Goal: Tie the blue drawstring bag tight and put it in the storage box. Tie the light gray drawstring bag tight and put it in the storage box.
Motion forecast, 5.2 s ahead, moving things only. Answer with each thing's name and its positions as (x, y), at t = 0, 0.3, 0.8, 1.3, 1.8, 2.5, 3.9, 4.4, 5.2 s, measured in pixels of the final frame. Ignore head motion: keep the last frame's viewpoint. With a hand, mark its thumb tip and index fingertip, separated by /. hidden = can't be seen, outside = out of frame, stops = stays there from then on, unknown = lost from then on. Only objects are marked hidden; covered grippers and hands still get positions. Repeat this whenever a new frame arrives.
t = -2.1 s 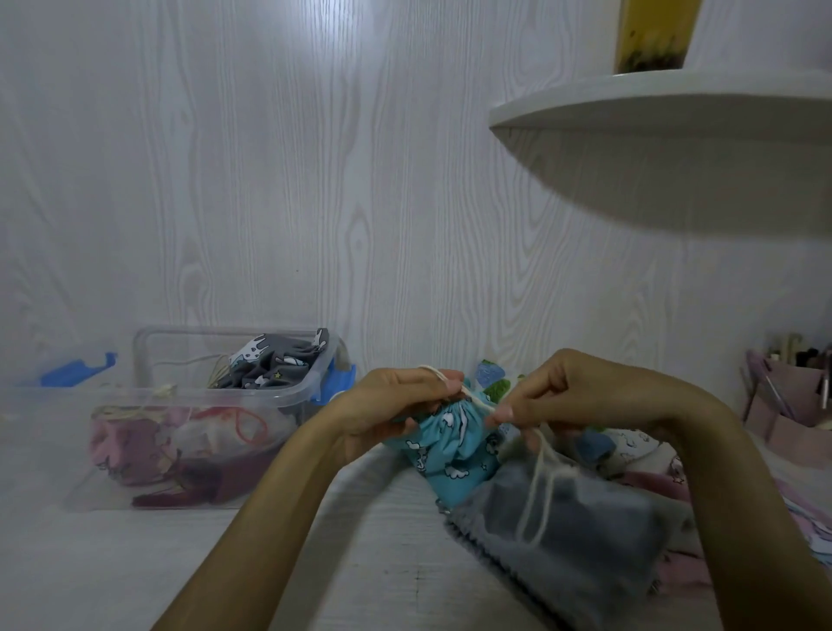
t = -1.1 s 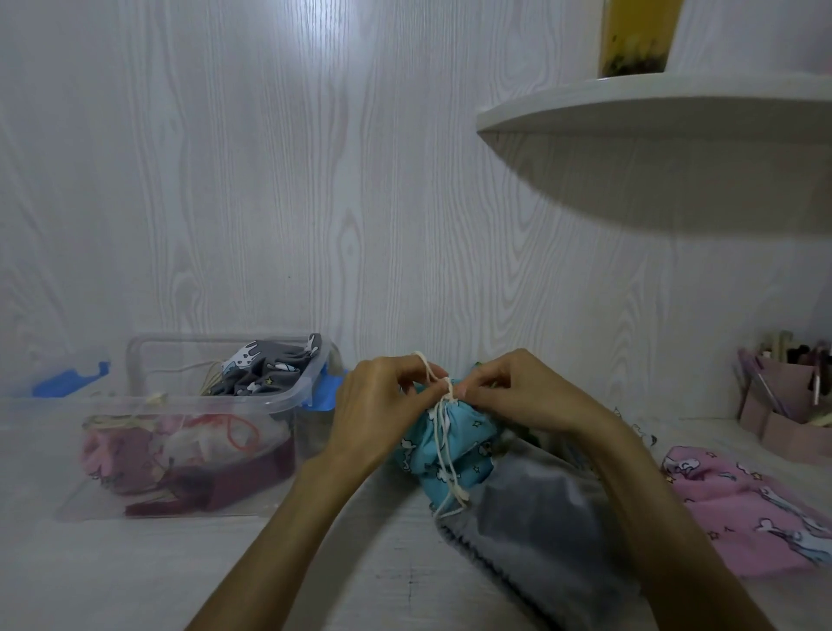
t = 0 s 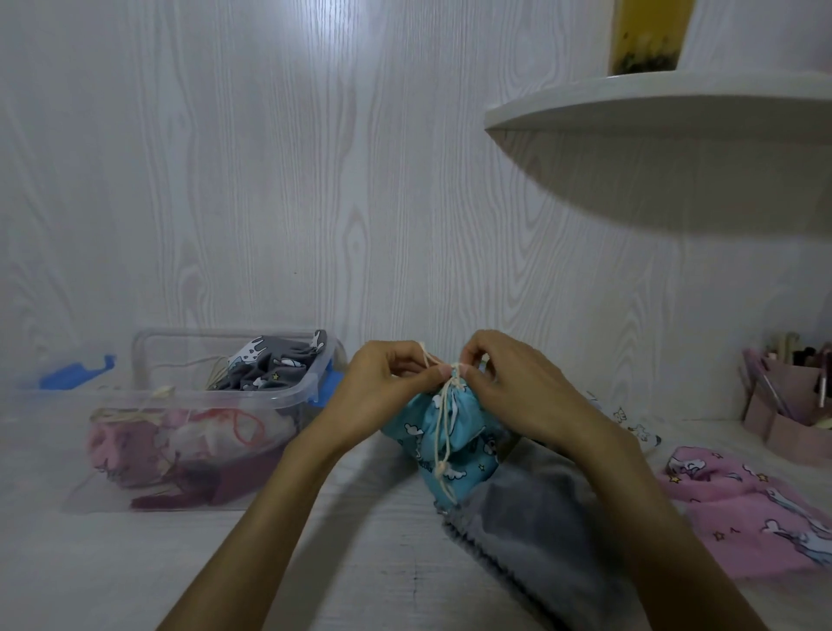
blue drawstring bag: (449, 440) (444, 435) (448, 437) (433, 452) (425, 485) (393, 418) (258, 365) (229, 383) (229, 383)
light gray drawstring bag: (543, 531) (543, 531) (543, 531) (543, 531) (543, 531) (543, 531) (543, 531) (493, 545) (452, 406)
left hand: (450, 369)/(446, 379) (426, 369)/(418, 378) (435, 385)/(424, 405) (419, 477)/(406, 409) (407, 516)/(402, 468) (347, 422)/(352, 385) (287, 413)/(271, 364) (426, 504)/(398, 506) (406, 357)/(416, 359)
right hand: (458, 358)/(460, 365) (454, 371)/(454, 382) (465, 342)/(484, 394) (423, 493)/(446, 393) (425, 520)/(417, 430) (409, 426)/(380, 390) (454, 467)/(411, 452) (440, 457)/(427, 456) (471, 374)/(477, 348)

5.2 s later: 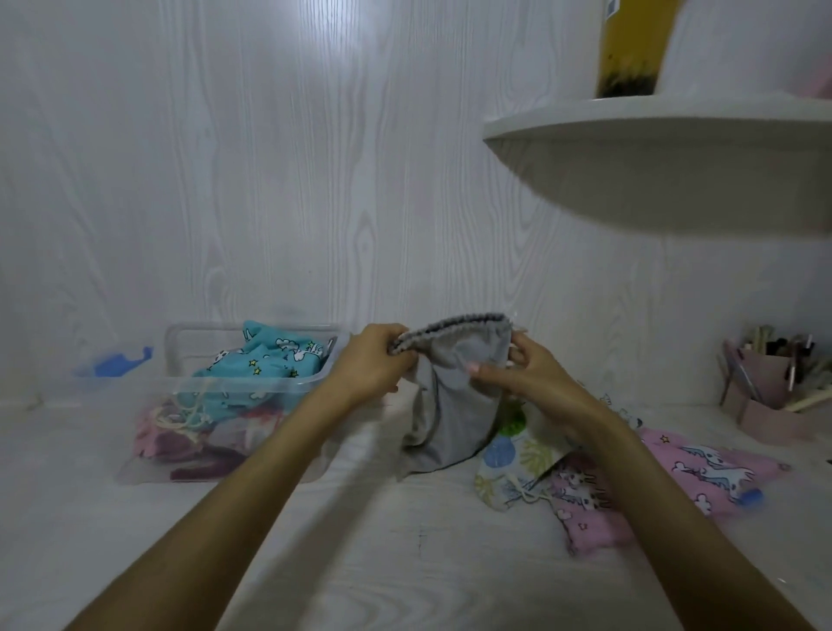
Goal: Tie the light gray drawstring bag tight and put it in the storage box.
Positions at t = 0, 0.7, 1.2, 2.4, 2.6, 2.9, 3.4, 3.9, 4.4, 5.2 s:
light gray drawstring bag: (452, 390) (461, 483) (450, 477) (444, 475) (435, 473) (430, 469) (442, 420) (438, 428) (452, 475) (452, 469)
left hand: (412, 348)/(420, 349) (406, 591)/(360, 604) (311, 536)/(318, 525) (355, 538)/(355, 533) (378, 544)/(394, 580) (360, 475)/(371, 482) (391, 333)/(410, 333) (406, 334)/(424, 336) (462, 416)/(467, 437) (452, 400)/(465, 422)
right hand: (469, 363)/(475, 340) (530, 460)/(550, 522) (564, 513)/(618, 566) (462, 533)/(461, 566) (432, 522)/(436, 558) (437, 497)/(439, 528) (449, 368)/(462, 387) (449, 379)/(457, 400) (473, 364)/(499, 395) (469, 405)/(467, 411)

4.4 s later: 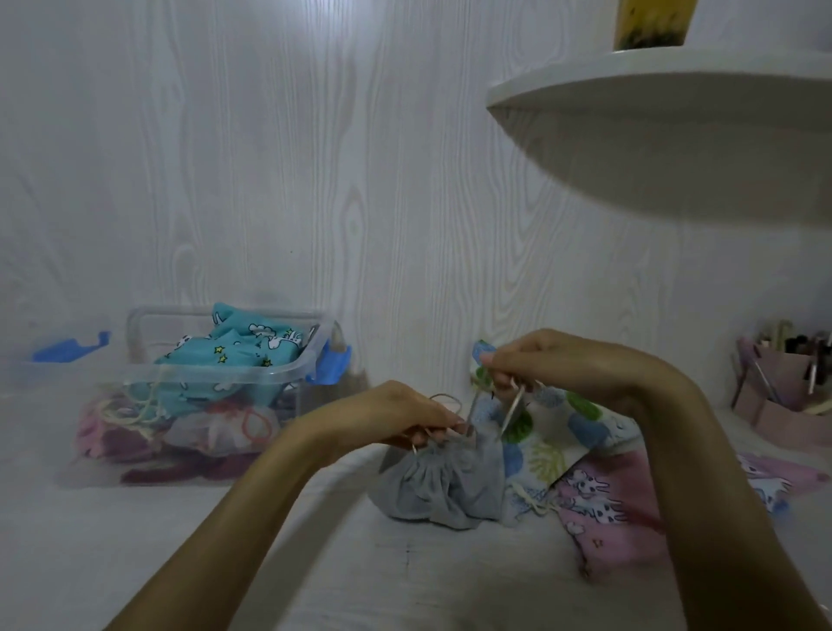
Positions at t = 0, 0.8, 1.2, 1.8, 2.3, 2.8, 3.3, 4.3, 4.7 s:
light gray drawstring bag: (445, 480) (445, 473) (441, 448) (445, 431) (444, 446) (453, 442) (443, 461) (450, 449) (450, 446)
left hand: (459, 414)/(464, 438) (447, 395)/(462, 421) (440, 386)/(449, 378) (416, 366)/(414, 350) (435, 364)/(434, 351) (433, 375)/(431, 367) (428, 381)/(429, 374) (422, 395)/(425, 393) (406, 405)/(404, 401)
right hand: (472, 354)/(503, 390) (467, 401)/(465, 409) (470, 373)/(464, 409) (451, 399)/(448, 389) (444, 369)/(432, 382) (548, 393)/(532, 391) (468, 409)/(453, 411) (487, 349)/(492, 381) (494, 355)/(510, 383)

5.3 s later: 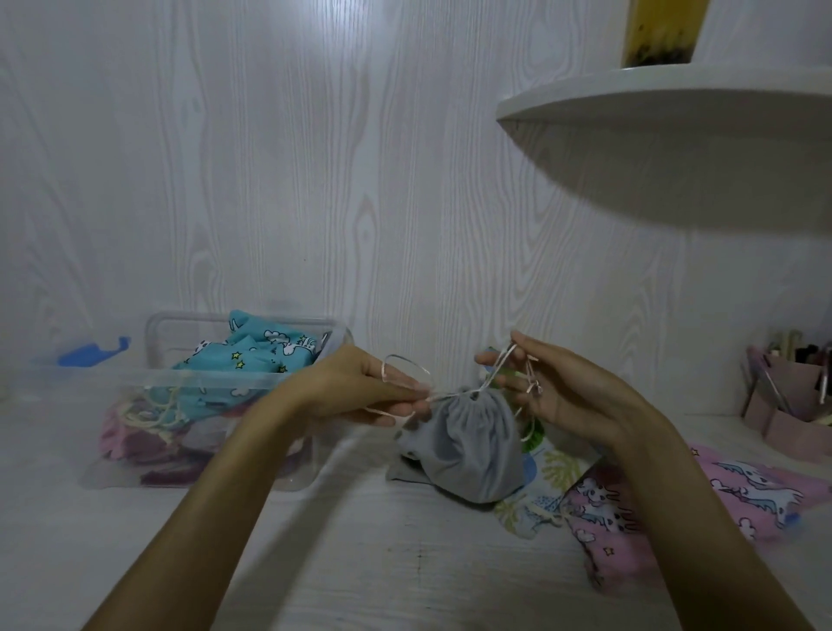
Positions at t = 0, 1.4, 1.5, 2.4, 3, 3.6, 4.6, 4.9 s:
light gray drawstring bag: (464, 445) (456, 451) (449, 454) (454, 502) (455, 473) (451, 462) (451, 456) (450, 438)
left hand: (425, 391)/(432, 397) (430, 370)/(445, 376) (422, 377)/(433, 389) (485, 432)/(481, 468) (467, 393)/(475, 420) (463, 405)/(467, 398) (461, 402)/(458, 384) (452, 373)/(447, 368)
right hand: (506, 334)/(515, 358) (488, 378)/(503, 400) (481, 400)/(507, 422) (448, 329)/(426, 354) (480, 404)/(487, 420) (478, 400)/(459, 395) (468, 403)/(463, 413) (454, 382)/(451, 388)

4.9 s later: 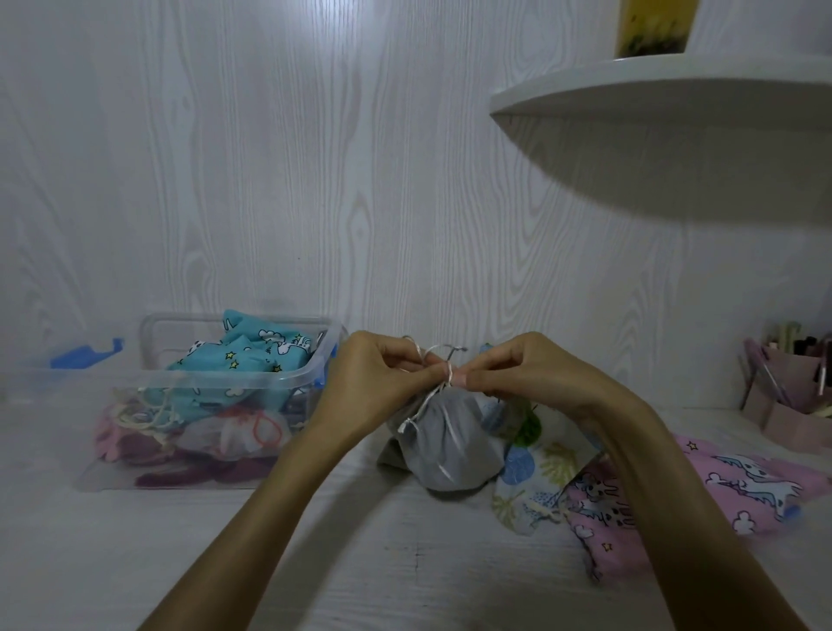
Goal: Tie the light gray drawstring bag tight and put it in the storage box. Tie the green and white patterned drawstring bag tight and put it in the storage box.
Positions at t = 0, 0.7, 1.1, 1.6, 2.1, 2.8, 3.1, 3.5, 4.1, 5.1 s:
light gray drawstring bag: (445, 436) (448, 440) (452, 424) (451, 429) (451, 440) (415, 529) (408, 538) (395, 487) (267, 295) (273, 353)
left hand: (446, 369)/(441, 365) (443, 376)/(439, 368) (436, 359)/(435, 353) (434, 377)/(435, 384) (439, 373)/(419, 403) (381, 551)/(358, 523) (377, 582)/(370, 547) (357, 479)/(359, 472) (249, 306)/(230, 314) (247, 349)/(255, 342)
right hand: (448, 379)/(445, 385) (447, 374)/(442, 376) (487, 355)/(481, 364) (462, 345)/(478, 365) (461, 376)/(481, 388) (413, 523)/(430, 457) (395, 570)/(398, 498) (388, 493)/(402, 421) (280, 305)/(283, 260) (329, 357)/(316, 350)

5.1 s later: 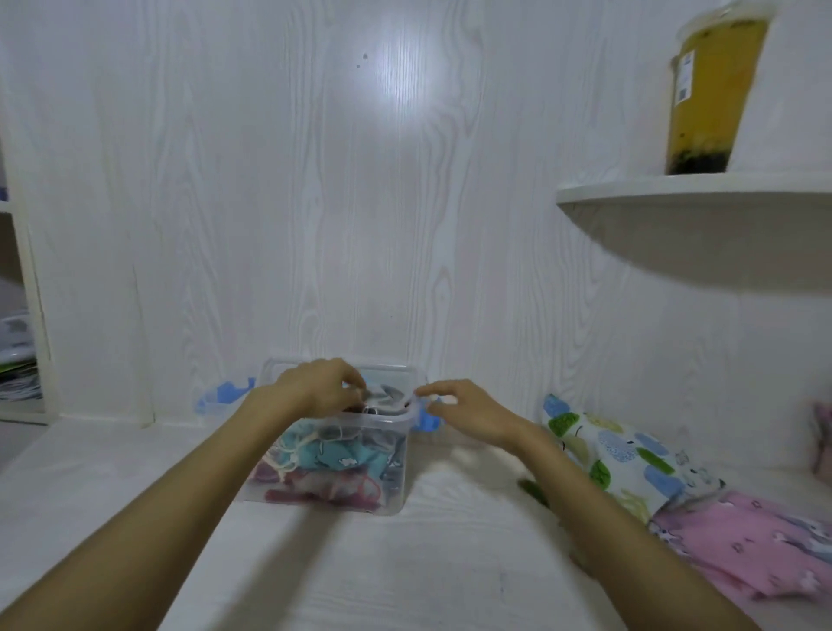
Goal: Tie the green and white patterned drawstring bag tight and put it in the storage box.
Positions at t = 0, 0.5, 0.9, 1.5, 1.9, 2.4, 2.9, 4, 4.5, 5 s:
green and white patterned drawstring bag: (618, 462) (610, 479) (597, 460) (589, 515) (586, 492) (590, 499) (594, 502) (633, 509) (629, 524) (637, 496)
left hand: (363, 395)/(365, 388) (574, 512)/(562, 498) (559, 467)/(562, 459) (503, 495)/(519, 478) (497, 481)/(496, 498) (532, 489)/(533, 513) (536, 490)/(537, 520) (451, 489)/(440, 494) (542, 551)/(538, 522) (541, 445)/(554, 470)
right hand: (426, 404)/(412, 397) (629, 461)/(639, 438) (609, 469)/(608, 446) (570, 511)/(550, 482) (602, 478)/(629, 517) (591, 528)/(595, 529) (567, 561)/(584, 577) (809, 526)/(817, 547) (671, 589)/(686, 580) (676, 482)/(678, 503)

